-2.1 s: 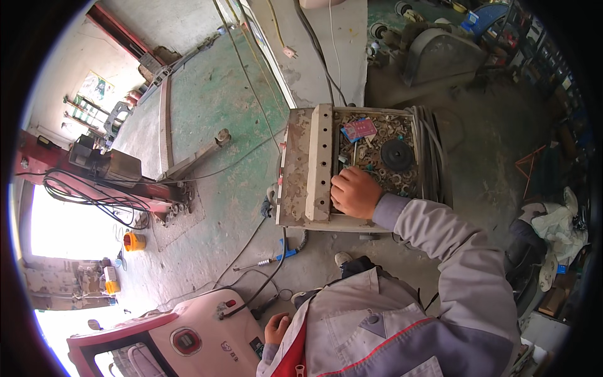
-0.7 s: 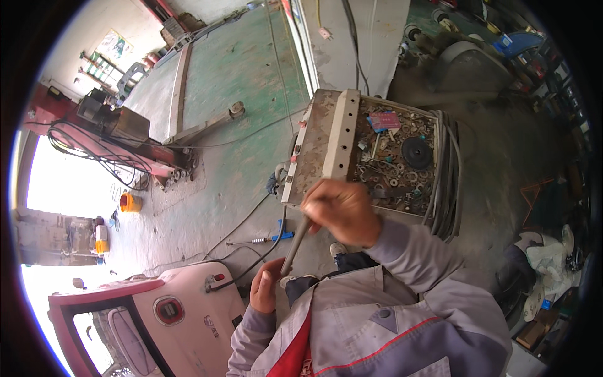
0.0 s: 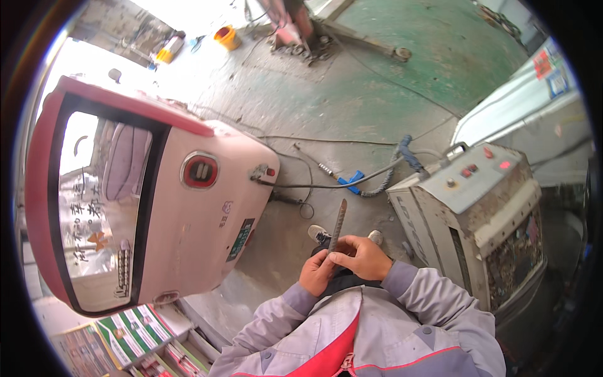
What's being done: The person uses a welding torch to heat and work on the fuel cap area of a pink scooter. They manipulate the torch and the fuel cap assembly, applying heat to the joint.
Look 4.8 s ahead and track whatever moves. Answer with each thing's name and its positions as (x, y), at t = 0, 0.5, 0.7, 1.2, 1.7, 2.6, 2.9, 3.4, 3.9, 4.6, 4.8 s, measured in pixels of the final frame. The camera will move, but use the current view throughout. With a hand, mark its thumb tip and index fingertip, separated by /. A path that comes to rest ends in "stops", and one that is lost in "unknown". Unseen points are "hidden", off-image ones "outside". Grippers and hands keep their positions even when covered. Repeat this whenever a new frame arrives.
rusty steel rebar chisel: (337, 230) (292, 216) (290, 192) (279, 179) (273, 174) stops
left hand: (333, 255)/(339, 258) (299, 225)/(303, 220) (290, 212)/(299, 215) (278, 182)/(286, 178) (274, 178)/(281, 174) stops
right hand: (333, 256)/(332, 248) (291, 215)/(297, 222) (294, 197)/(294, 202) (289, 187)/(285, 182) (286, 183)/(281, 177) stops

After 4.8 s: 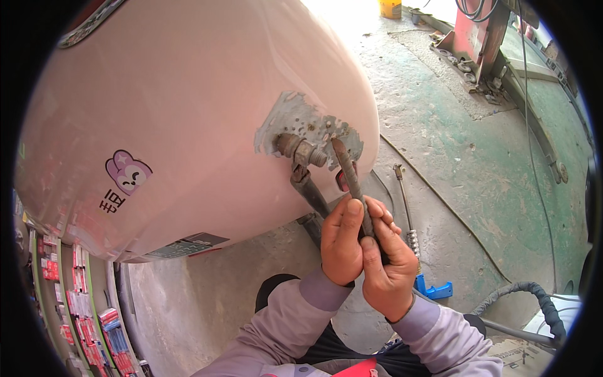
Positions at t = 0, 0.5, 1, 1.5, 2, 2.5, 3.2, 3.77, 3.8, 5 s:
rusty steel rebar chisel: (355, 189) (357, 189) (365, 191) (371, 181) (370, 186) (367, 191) (367, 192) (372, 189) (371, 188) (364, 185)
left hand: (349, 201)/(375, 213) (347, 198)/(381, 206) (335, 178)/(379, 174) (331, 157)/(371, 155) (330, 157)/(368, 169) (331, 158)/(367, 164) (328, 154)/(363, 182) (334, 151)/(371, 176) (335, 151)/(372, 174) (360, 156)/(364, 183)
right hand: (367, 243)/(372, 210) (369, 240)/(375, 206) (380, 230)/(384, 199) (395, 217)/(398, 188) (390, 219)/(393, 192) (380, 225)/(384, 199) (386, 224)/(388, 199) (391, 222)/(389, 199) (390, 222)/(387, 200) (384, 220)/(367, 210)

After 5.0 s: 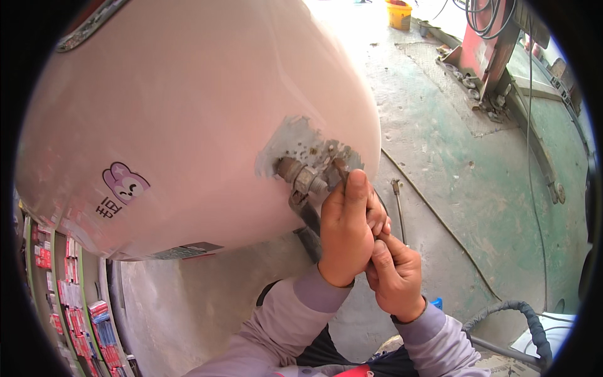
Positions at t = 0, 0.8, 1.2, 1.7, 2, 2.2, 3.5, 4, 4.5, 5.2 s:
left hand: (360, 179)/(362, 206) (353, 173)/(362, 211) (353, 171)/(362, 209) (347, 170)/(362, 209) (356, 173)/(363, 205) (358, 173)/(364, 204) (348, 170)/(361, 206) (353, 179)/(359, 205) (350, 175)/(360, 206) (345, 171)/(363, 204)
right hand: (379, 242)/(363, 231) (374, 242)/(360, 229) (375, 243)/(360, 233) (376, 243)/(363, 229) (371, 247)/(362, 233) (375, 244)/(365, 233) (371, 242)/(367, 223) stops

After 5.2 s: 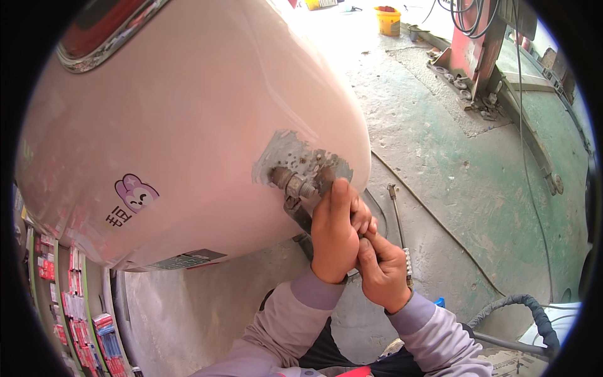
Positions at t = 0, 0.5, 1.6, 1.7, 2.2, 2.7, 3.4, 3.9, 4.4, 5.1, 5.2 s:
rusty steel rebar chisel: (351, 212) (347, 217) (341, 218) (342, 220) (343, 218) stops
left hand: (335, 177)/(353, 207) (328, 183)/(347, 212) (319, 189)/(347, 210) (318, 190)/(346, 210) (320, 186)/(346, 212) stops

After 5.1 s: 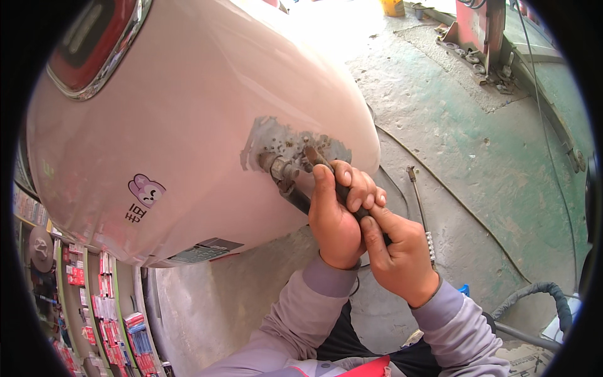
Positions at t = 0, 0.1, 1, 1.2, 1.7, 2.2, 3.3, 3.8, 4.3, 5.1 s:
left hand: (313, 165)/(345, 186) (315, 167)/(346, 187) (313, 168)/(348, 189) (315, 171)/(352, 185) (309, 176)/(353, 186) (312, 171)/(350, 190) (309, 169)/(344, 194) (311, 162)/(343, 192) (309, 166)/(341, 196) (310, 167)/(342, 197)

